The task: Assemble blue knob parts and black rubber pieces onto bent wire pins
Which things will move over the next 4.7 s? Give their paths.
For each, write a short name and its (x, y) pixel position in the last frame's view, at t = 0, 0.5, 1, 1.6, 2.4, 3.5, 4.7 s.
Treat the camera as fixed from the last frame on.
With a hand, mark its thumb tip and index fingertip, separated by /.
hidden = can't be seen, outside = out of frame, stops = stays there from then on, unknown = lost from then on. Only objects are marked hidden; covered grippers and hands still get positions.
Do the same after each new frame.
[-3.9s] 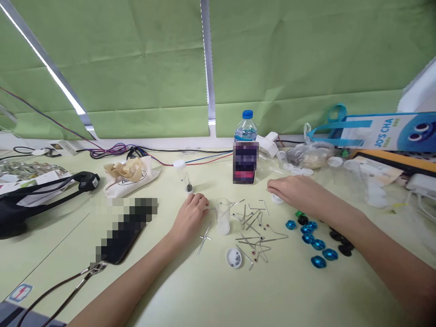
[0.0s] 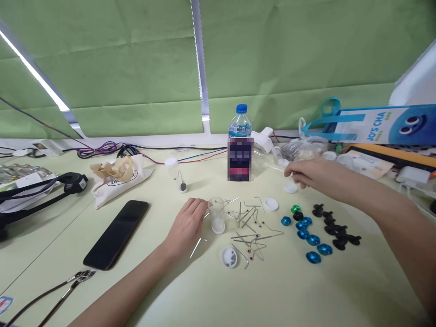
blue metal knob: (286, 221) (286, 221) (276, 243) (263, 271) (260, 276) (254, 268) (250, 261)
bent wire pin with pink bead: (253, 248) (253, 248) (253, 248) (253, 248) (253, 248) (256, 235) (256, 251)
open clear plastic tube: (217, 215) (217, 215) (213, 208) (204, 201) stops
left hand: (199, 213)/(213, 210) (200, 210)/(212, 209) (216, 218)/(216, 212) (202, 208)/(194, 192) (236, 265)/(230, 248) (254, 270)/(256, 265) (252, 263)/(255, 262)

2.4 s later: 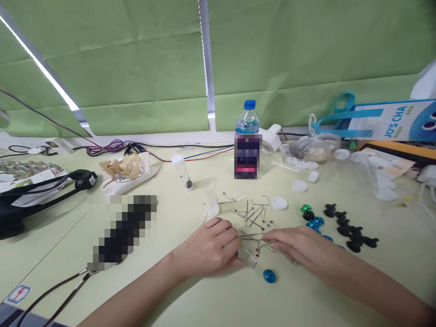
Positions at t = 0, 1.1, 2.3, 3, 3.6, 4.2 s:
blue metal knob: (269, 276) (263, 268) (259, 260) (259, 259) (258, 254) (258, 254)
bent wire pin with pink bead: (259, 243) (266, 235) (265, 250) (267, 248) (252, 257) (248, 256)
small silver hex key: (251, 256) hidden hidden hidden hidden (264, 277)
left hand: (244, 264)/(238, 246) (263, 270)/(265, 264) (261, 262)/(264, 261) (261, 261)/(267, 259) (267, 276)/(264, 250) (236, 270)/(236, 250)
right hand: (272, 241)/(273, 255) (278, 224)/(284, 232) (273, 235)/(282, 248) (275, 230)/(282, 244) (269, 244)/(262, 246) (297, 288)/(276, 286)

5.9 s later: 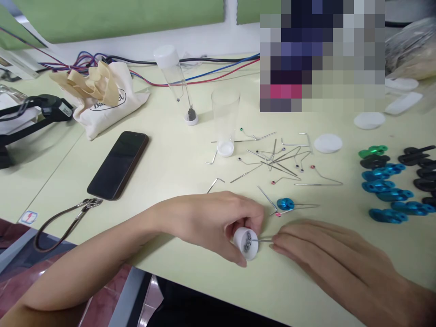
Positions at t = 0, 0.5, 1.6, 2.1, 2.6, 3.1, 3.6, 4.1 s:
blue metal knob: (285, 203) (285, 203) (285, 203) (285, 203) (286, 203) (281, 207) (276, 206) (276, 213)
bent wire pin with pink bead: (276, 208) (276, 208) (276, 208) (276, 208) (275, 208) (264, 192) (286, 184) (296, 192)
small silver hex key: (266, 241) (262, 241) (267, 242) (307, 235) (375, 224) (305, 220) (299, 219) (301, 222)
white cap holding small screws: (247, 243) (247, 244) (243, 233) hidden hidden hidden hidden hidden
left hand: (244, 269)/(251, 244) (250, 275)/(250, 241) (242, 250)/(250, 232) (281, 226)/(282, 196) (289, 210)/(293, 208) (305, 233)/(298, 206) (303, 234)/(291, 212) (303, 241)/(287, 219)
right hand: (315, 265)/(281, 247) (314, 270)/(276, 252) (286, 243)/(277, 244) unknown

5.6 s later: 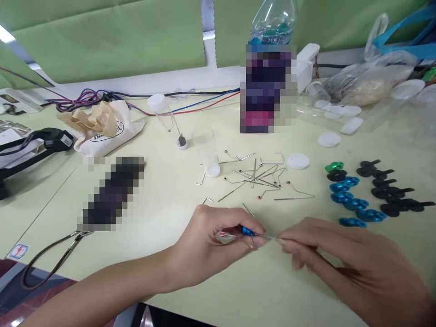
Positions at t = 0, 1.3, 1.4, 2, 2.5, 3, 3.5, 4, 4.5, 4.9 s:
blue metal knob: (248, 231) (245, 222) (244, 222) (245, 226) (243, 224) (244, 222) (243, 226) (245, 224) (246, 229) (250, 233)
bent wire pin with pink bead: (234, 232) (230, 226) (230, 228) (231, 228) (229, 226) (230, 218) (231, 228) (261, 211) (245, 215) (246, 219)
left hand: (265, 246)/(267, 241) (265, 234)/(261, 233) (264, 233)/(262, 233) (265, 237)/(265, 234) (261, 236)/(263, 233) (262, 234)/(261, 231) (260, 237)/(264, 235) (265, 236)/(264, 233) (263, 239)/(267, 238) (258, 243)/(268, 243)

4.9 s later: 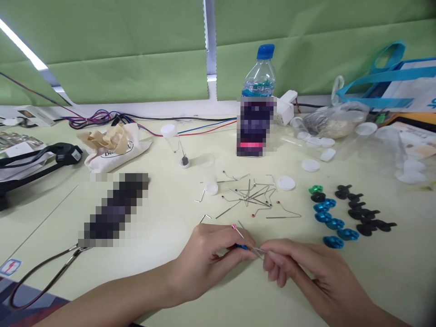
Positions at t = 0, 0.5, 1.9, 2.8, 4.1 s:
blue metal knob: (243, 247) (228, 210) (231, 211) (204, 199) (208, 199)
bent wire pin with pink bead: (240, 234) (224, 189) (223, 188) (194, 174) (198, 175)
small silver hex key: (260, 253) (246, 234) stops
bent wire pin with red bead: (285, 212) (285, 212) (273, 229) (271, 229) (266, 224)
left hand: (250, 256)/(258, 256) (232, 206)/(239, 207) (234, 209)/(235, 209) (199, 189)/(205, 195) (207, 198)/(211, 193)
right hand: (281, 255)/(264, 257) (280, 244)/(268, 241) (308, 227)/(276, 210) (294, 230)/(274, 226) (280, 236)/(270, 237)

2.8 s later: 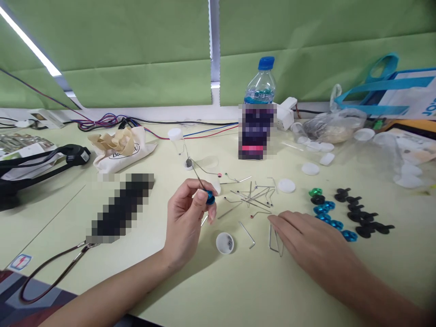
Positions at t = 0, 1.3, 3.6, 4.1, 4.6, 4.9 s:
left hand: (205, 189)/(211, 194) (212, 197)/(215, 192) outside (269, 325)/outside unknown
right hand: (295, 230)/(275, 227) (281, 236)/(271, 237) (276, 237)/(262, 234) (285, 226)/(270, 219) (284, 224)/(268, 217) (283, 221)/(272, 219)

